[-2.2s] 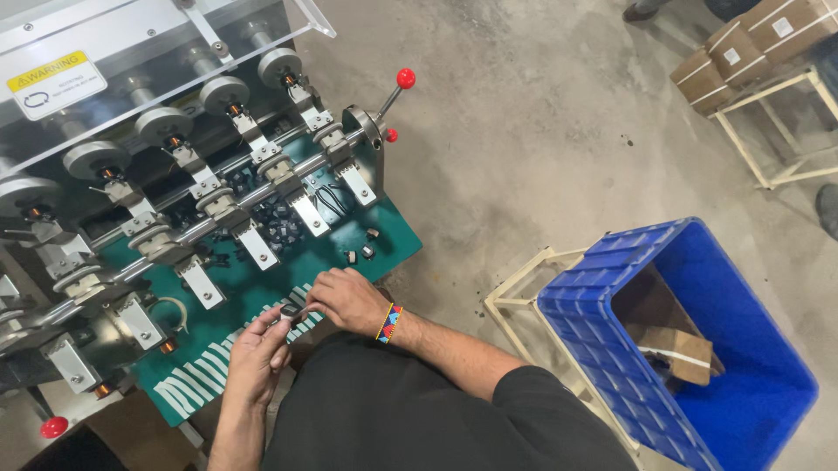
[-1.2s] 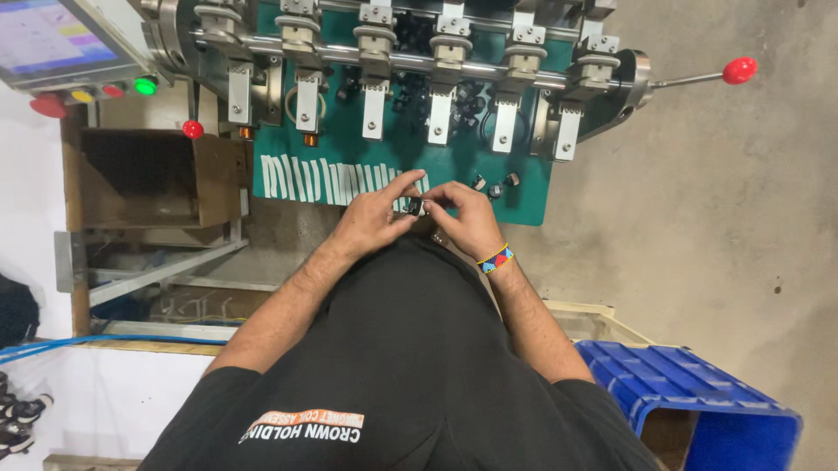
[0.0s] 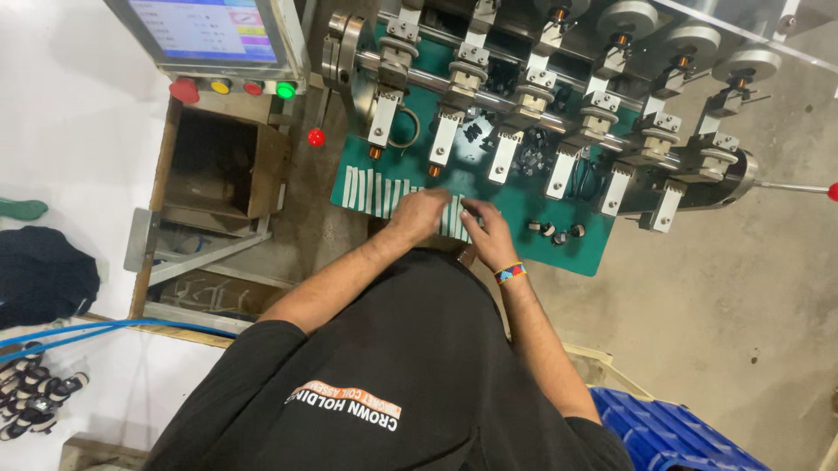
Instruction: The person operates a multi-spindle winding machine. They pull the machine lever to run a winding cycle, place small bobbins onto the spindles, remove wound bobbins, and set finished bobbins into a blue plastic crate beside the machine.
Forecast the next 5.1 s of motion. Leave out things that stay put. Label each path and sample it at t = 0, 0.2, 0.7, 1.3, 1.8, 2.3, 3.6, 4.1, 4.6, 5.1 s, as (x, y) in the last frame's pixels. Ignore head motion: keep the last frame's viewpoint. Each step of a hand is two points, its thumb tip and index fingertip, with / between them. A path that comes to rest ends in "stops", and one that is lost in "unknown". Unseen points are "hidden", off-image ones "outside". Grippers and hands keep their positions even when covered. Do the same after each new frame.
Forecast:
copper-wound black bobbin: (435, 170) (438, 188) (445, 234) (501, 247) (515, 225) (466, 228) (490, 222) (510, 236) (489, 243) (481, 245)
white tape strip: (490, 222) (490, 222) (490, 222) (490, 222) (490, 222) (490, 222) (491, 234) (494, 233) (485, 244) hidden
left hand: (445, 204)/(453, 200) (413, 213)/(414, 211) (432, 245)/(447, 226) (491, 257)/(500, 237) (510, 235)/(506, 219) (469, 241)/(462, 223) (495, 238)/(498, 218) (503, 239)/(514, 237) (487, 257)/(512, 213) (482, 248)/(480, 215)
right hand: (461, 213)/(462, 199) (439, 169)/(423, 170) (453, 218)/(449, 248) (522, 236)/(518, 236) (493, 255)/(483, 271) (501, 213)/(504, 198) (513, 262)/(508, 262) (527, 243)/(529, 235) (502, 239)/(502, 233) (483, 252)/(486, 237)

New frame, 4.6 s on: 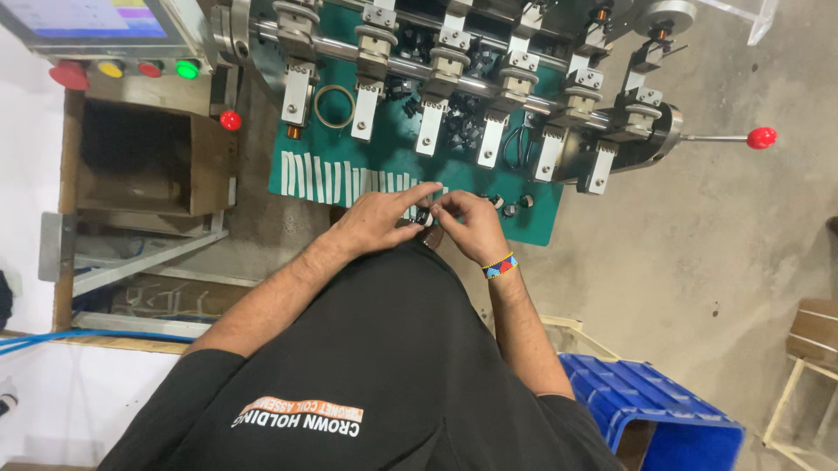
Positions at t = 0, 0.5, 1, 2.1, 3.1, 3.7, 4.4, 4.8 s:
copper-wound black bobbin: (426, 216) (422, 220) (483, 195) (485, 193) (485, 193) hidden hidden hidden
copper-wound black bobbin: (295, 132) (295, 132) hidden (302, 179) (429, 193) (402, 195) (410, 198) (414, 204)
white tape strip: (445, 203) (445, 203) (445, 203) (445, 203) (445, 203) (445, 203) (399, 204) (408, 207)
left hand: (420, 230)/(439, 182) (421, 222)/(418, 189) (292, 85)/(269, 66) (295, 191)/(297, 169) (429, 202)/(428, 179) (403, 209)/(393, 190) (401, 213)/(412, 172) (416, 217)/(428, 195)
right hand: (437, 211)/(437, 205) (421, 226)/(423, 211) (467, 202)/(470, 187) (319, 162)/(317, 196) (430, 217)/(422, 234) (448, 193)/(452, 171) (411, 209)/(417, 197) (422, 215)/(434, 203)

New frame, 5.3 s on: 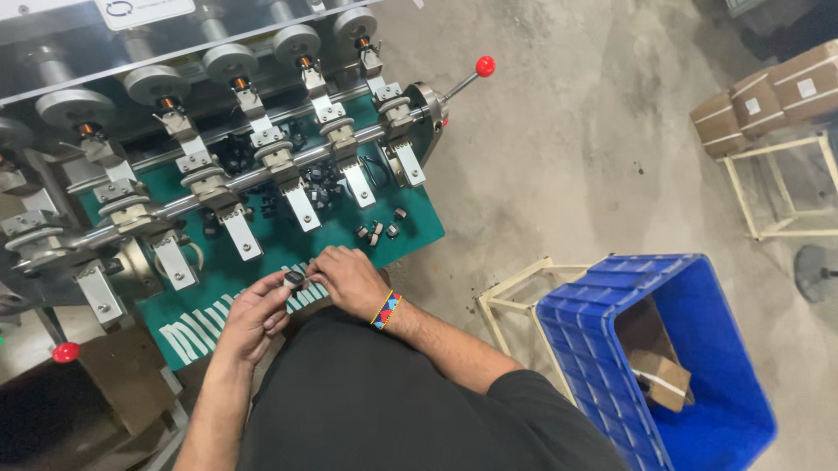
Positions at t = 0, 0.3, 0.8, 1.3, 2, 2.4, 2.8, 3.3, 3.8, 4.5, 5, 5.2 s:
copper-wound black bobbin: (295, 280) (307, 279) (331, 274) (361, 264) (353, 243) (353, 243) (353, 243) (353, 243) (353, 243) hidden hidden hidden
white tape strip: (289, 284) (301, 285) (337, 274) hidden hidden hidden hidden hidden hidden hidden hidden hidden
handful of empty black bobbins: hidden hidden hidden hidden hidden hidden hidden hidden (266, 227) (330, 298) (352, 260) (366, 254)
left hand: (283, 291)/(289, 275) (299, 287)/(309, 273) (334, 285)/(309, 242) (314, 277)/(280, 260) (299, 213)/(276, 173) (296, 215)/(270, 177) (290, 229)/(275, 198) (291, 234)/(272, 211) (285, 221)/(265, 205) (330, 253)/(356, 262) (375, 253)/(357, 231) (387, 247)/(367, 228)
right hand: (313, 279)/(314, 276) (322, 269)/(322, 254) (337, 262)/(334, 257) (346, 263)/(344, 253) (393, 331)/(402, 326) (390, 334)/(399, 331) (395, 331)/(403, 329) (400, 343)/(408, 331) (410, 343)/(412, 335) (332, 272)/(327, 255) (374, 231)/(361, 230) (379, 230)/(368, 230)

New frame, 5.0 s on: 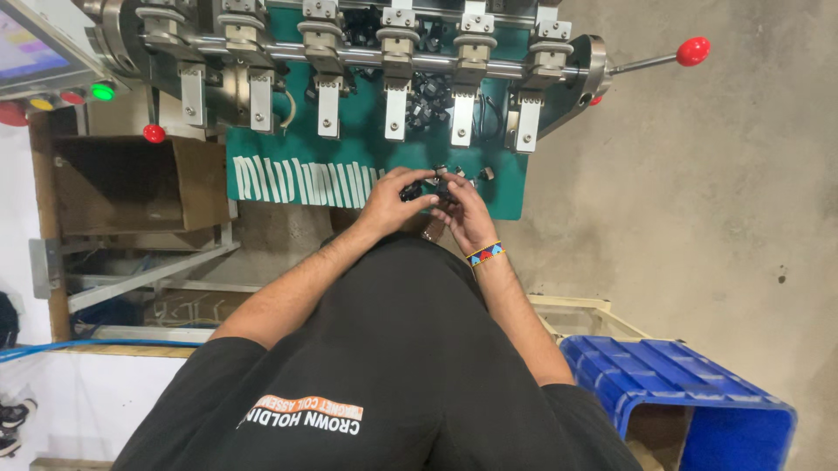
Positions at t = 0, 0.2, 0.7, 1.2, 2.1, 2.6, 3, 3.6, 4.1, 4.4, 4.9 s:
handful of empty black bobbins: (415, 192) (430, 194) (439, 204) (424, 215) (417, 193) (423, 193) (388, 205) (389, 202) (347, 207) (346, 199) (339, 183)
empty black bobbin: (444, 191) (453, 193) (492, 187) (517, 165) (524, 160) stops
empty black bobbin: hidden hidden hidden hidden (445, 188) (440, 182) (461, 153) stops
empty black bobbin: hidden hidden hidden hidden hidden hidden hidden (407, 182) (395, 149) stops
left hand: (439, 198)/(436, 168) (453, 199)/(446, 170) (454, 196)/(459, 180) (438, 194)/(439, 183) (438, 190)/(437, 159) (436, 194)/(439, 165) (403, 183)/(406, 174) (410, 189)/(410, 162) (355, 163)/(371, 173) (362, 187)/(368, 175) (354, 175)/(355, 151)
right hand: (451, 176)/(440, 169) (457, 179)/(447, 172) (504, 177)/(482, 173) (533, 155)/(505, 153) (454, 178)/(446, 171) (440, 179)/(434, 174) (464, 148)/(456, 150) (425, 176)/(405, 177) (392, 154)/(400, 148) (396, 149)/(402, 149) (366, 169)/(352, 170)

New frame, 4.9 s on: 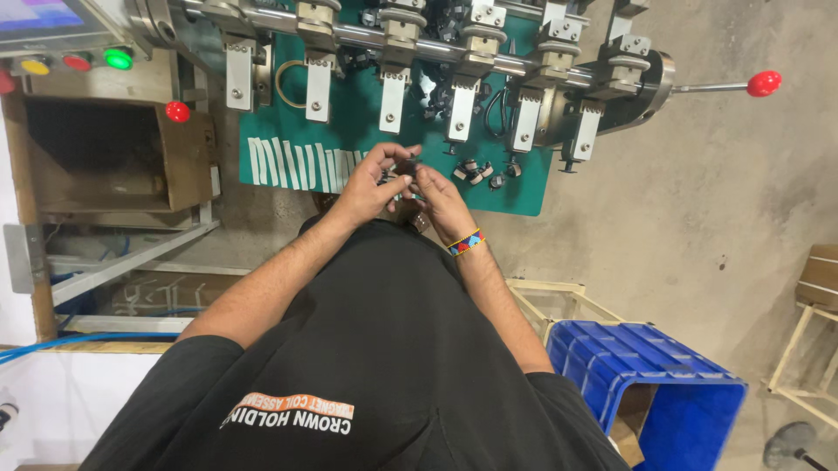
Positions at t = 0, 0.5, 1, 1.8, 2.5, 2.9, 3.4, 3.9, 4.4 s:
handful of empty black bobbins: (394, 181) (341, 189) (327, 163) (279, 159) hidden hidden hidden hidden hidden
empty black bobbin: (409, 167) (385, 143) (386, 144) (387, 137) stops
empty black bobbin: hidden hidden hidden hidden (269, 146) (252, 123) (241, 118) stops
left hand: (412, 174)/(413, 149) (353, 165)/(358, 154) (345, 171)/(335, 148) (290, 148)/(298, 140) (273, 156)/(266, 133) (242, 132)/(224, 101) (238, 115)/(249, 107) (293, 185)/(283, 178) (327, 213)/(317, 218)
right hand: (420, 167)/(400, 165) (388, 143)/(389, 138) (377, 149)/(375, 147) (332, 128)/(327, 133) (287, 147)/(282, 142) (261, 124)/(263, 123) (256, 119)/(254, 121) (406, 161)/(429, 141) (449, 158)/(476, 132)

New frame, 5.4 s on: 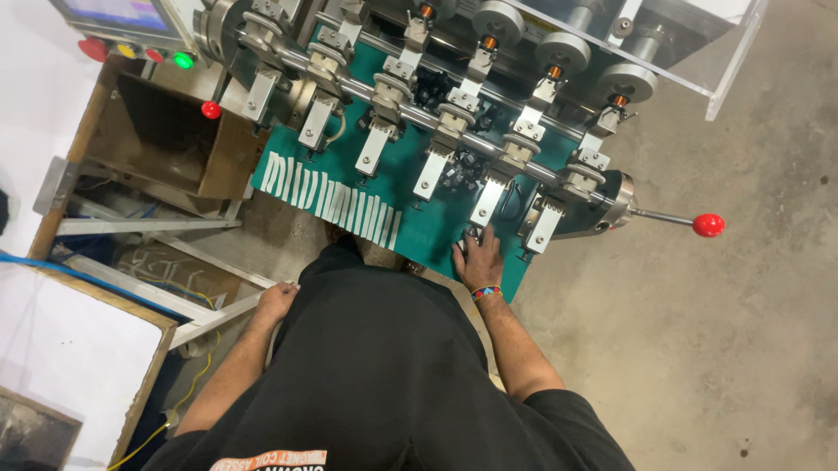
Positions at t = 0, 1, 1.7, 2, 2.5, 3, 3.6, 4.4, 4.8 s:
bunch of white-taped bobbins: (471, 241) (443, 242) (187, 309) (86, 353) (42, 369) (42, 369) hidden hidden hidden
left hand: (312, 273)/(306, 279) (277, 297)/(274, 300) (183, 375)/(192, 385) (165, 381)/(181, 387) (205, 314)/(210, 315) (345, 206)/(342, 174) (405, 110)/(403, 54) (417, 127)/(422, 100) (423, 155)/(423, 109)
right hand: (452, 244)/(465, 227) (413, 217)/(412, 221) (141, 340)/(128, 328) (47, 381)/(7, 374) (326, 256)/(337, 252) (400, 326)/(410, 325) (415, 342)/(422, 346) (398, 325)/(401, 331) (406, 337)/(406, 341)

